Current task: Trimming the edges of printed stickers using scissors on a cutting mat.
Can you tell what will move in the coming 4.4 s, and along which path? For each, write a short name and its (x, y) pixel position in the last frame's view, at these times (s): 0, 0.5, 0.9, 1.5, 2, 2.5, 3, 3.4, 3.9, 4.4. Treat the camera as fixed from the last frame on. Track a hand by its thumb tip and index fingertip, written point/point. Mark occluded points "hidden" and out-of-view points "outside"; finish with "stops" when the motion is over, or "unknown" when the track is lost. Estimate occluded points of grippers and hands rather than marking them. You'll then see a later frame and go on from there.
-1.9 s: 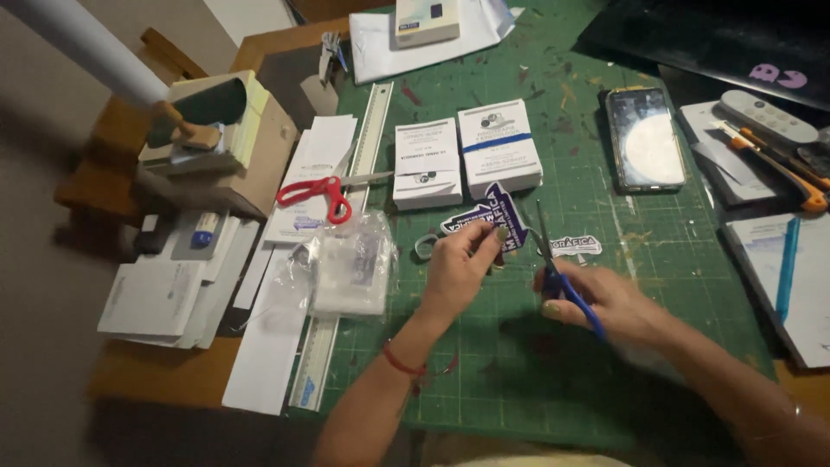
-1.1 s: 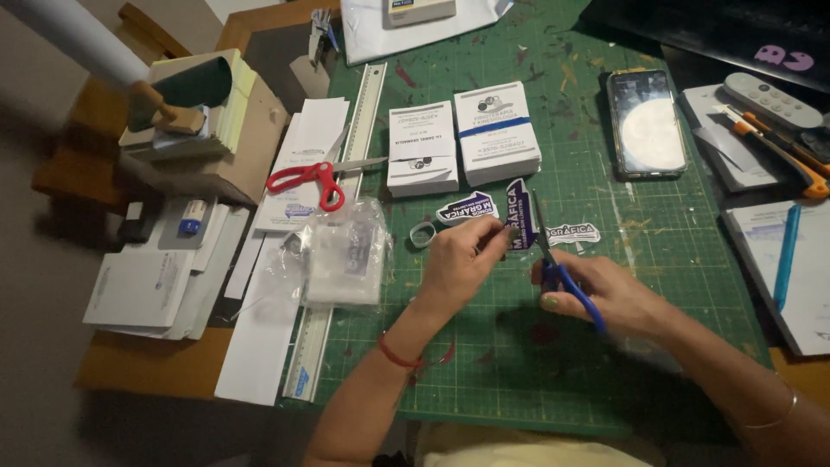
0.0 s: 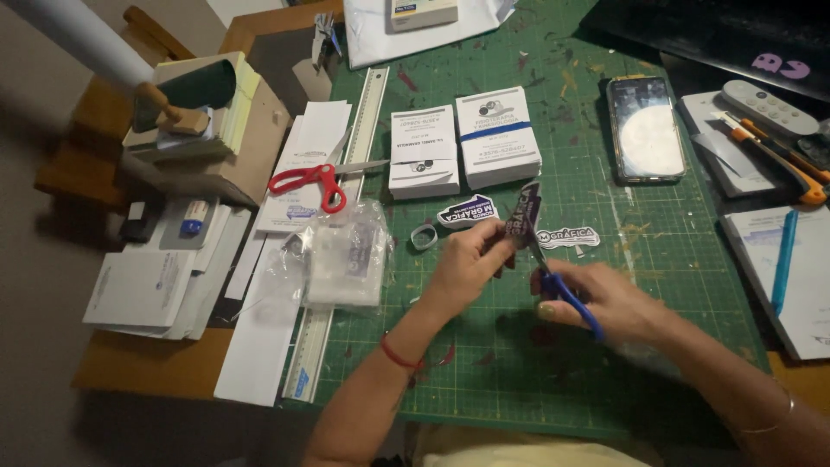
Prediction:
purple M Gráfica sticker: (524, 215) (524, 216) (523, 218) (524, 218) (527, 220) (539, 219) (539, 221) (540, 225) (540, 224) (532, 221)
left hand: (517, 245)/(518, 243) (516, 246)/(509, 255) (517, 247)/(511, 255) (516, 250)/(513, 253) (517, 248)/(518, 251) (513, 246)/(519, 240) (514, 248)/(518, 252) (510, 252)/(515, 255) (512, 253)/(518, 252) (520, 257)/(523, 268)

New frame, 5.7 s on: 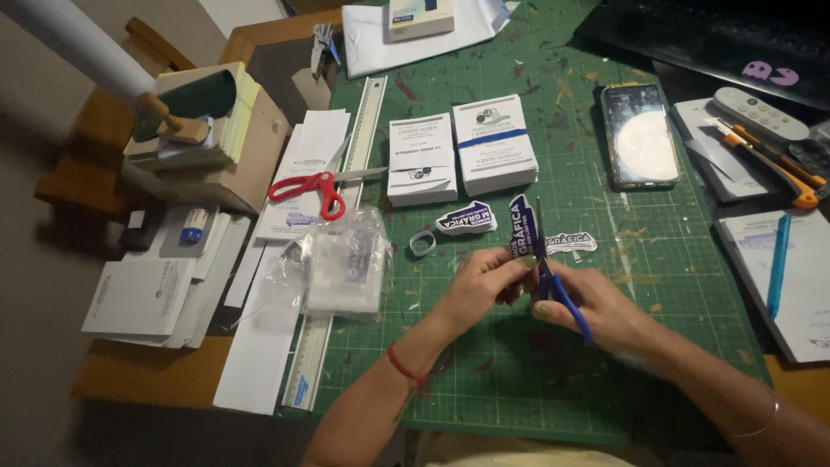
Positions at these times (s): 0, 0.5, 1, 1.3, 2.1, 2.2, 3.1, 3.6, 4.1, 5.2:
blue-handled scissors: (545, 271) (548, 268) (553, 265) (556, 264) (558, 261) (558, 261) (544, 266) (544, 269) (540, 276) (538, 284)
purple M Gráfica sticker: (525, 230) (527, 233) (531, 238) (535, 240) (537, 241) (537, 241) (519, 251) (519, 255) (508, 260) (501, 265)
left hand: (531, 266)/(531, 286) (537, 268)/(533, 290) (537, 272)/(534, 293) (539, 274)/(535, 295) (542, 275)/(534, 296) (539, 275)/(533, 295) (514, 249)/(523, 251) (518, 257)/(523, 262) (509, 261)/(515, 266) (502, 264)/(506, 273)
right hand: (521, 307)/(530, 303) (524, 305)/(532, 305) (528, 301)/(536, 303) (526, 300)/(535, 299) (536, 293)/(539, 293) (538, 292)/(540, 293) (528, 301)/(531, 300) (525, 306)/(533, 304) (526, 315)/(536, 318) (533, 324)/(542, 321)

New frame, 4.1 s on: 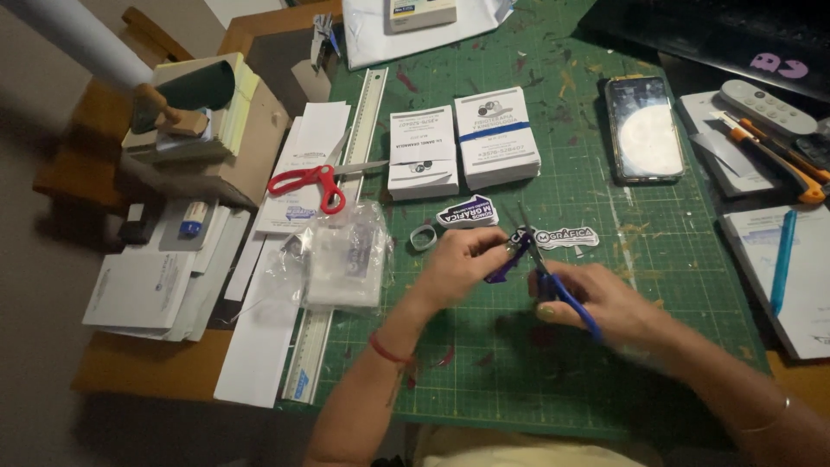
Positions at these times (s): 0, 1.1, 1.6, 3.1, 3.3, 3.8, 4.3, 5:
blue-handled scissors: (542, 271) (540, 279) (549, 266) (551, 262) stops
purple M Gráfica sticker: (510, 256) (502, 260) (533, 263) (534, 266) (524, 250) (513, 237) stops
left hand: (510, 256)/(517, 261) (503, 259)/(507, 269) (531, 258)/(529, 278) (531, 259)/(527, 283) (517, 251)/(522, 258) (501, 234)/(511, 222) (504, 238)/(520, 215) (503, 245)/(523, 218)
right hand: (527, 311)/(537, 314) (534, 320)/(543, 316) (533, 307)/(534, 306) (536, 300)/(534, 300) (541, 294)/(538, 296) (535, 293)/(536, 293) (533, 298)/(533, 288) (533, 295)/(531, 288)

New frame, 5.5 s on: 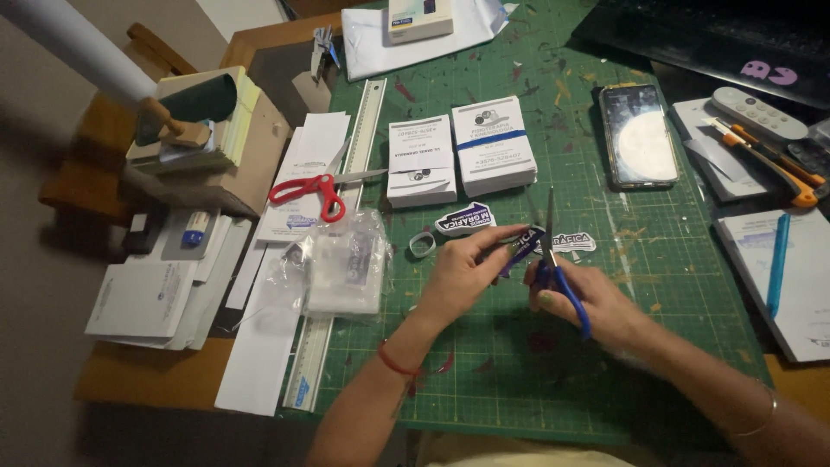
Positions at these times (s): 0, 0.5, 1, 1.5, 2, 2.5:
purple M Gráfica sticker: (521, 252) (512, 247) (498, 240) (501, 231) (491, 226) (492, 219)
left hand: (507, 253)/(522, 226) (498, 251)/(518, 227) (500, 260)/(517, 231) (497, 249)/(506, 217) (484, 244)/(487, 210) (501, 240)/(498, 223)
right hand: (534, 301)/(529, 294) (535, 297)/(537, 298) (536, 298)/(537, 295) (539, 292)/(538, 288) (536, 301)/(540, 299) (525, 313)/(538, 311)

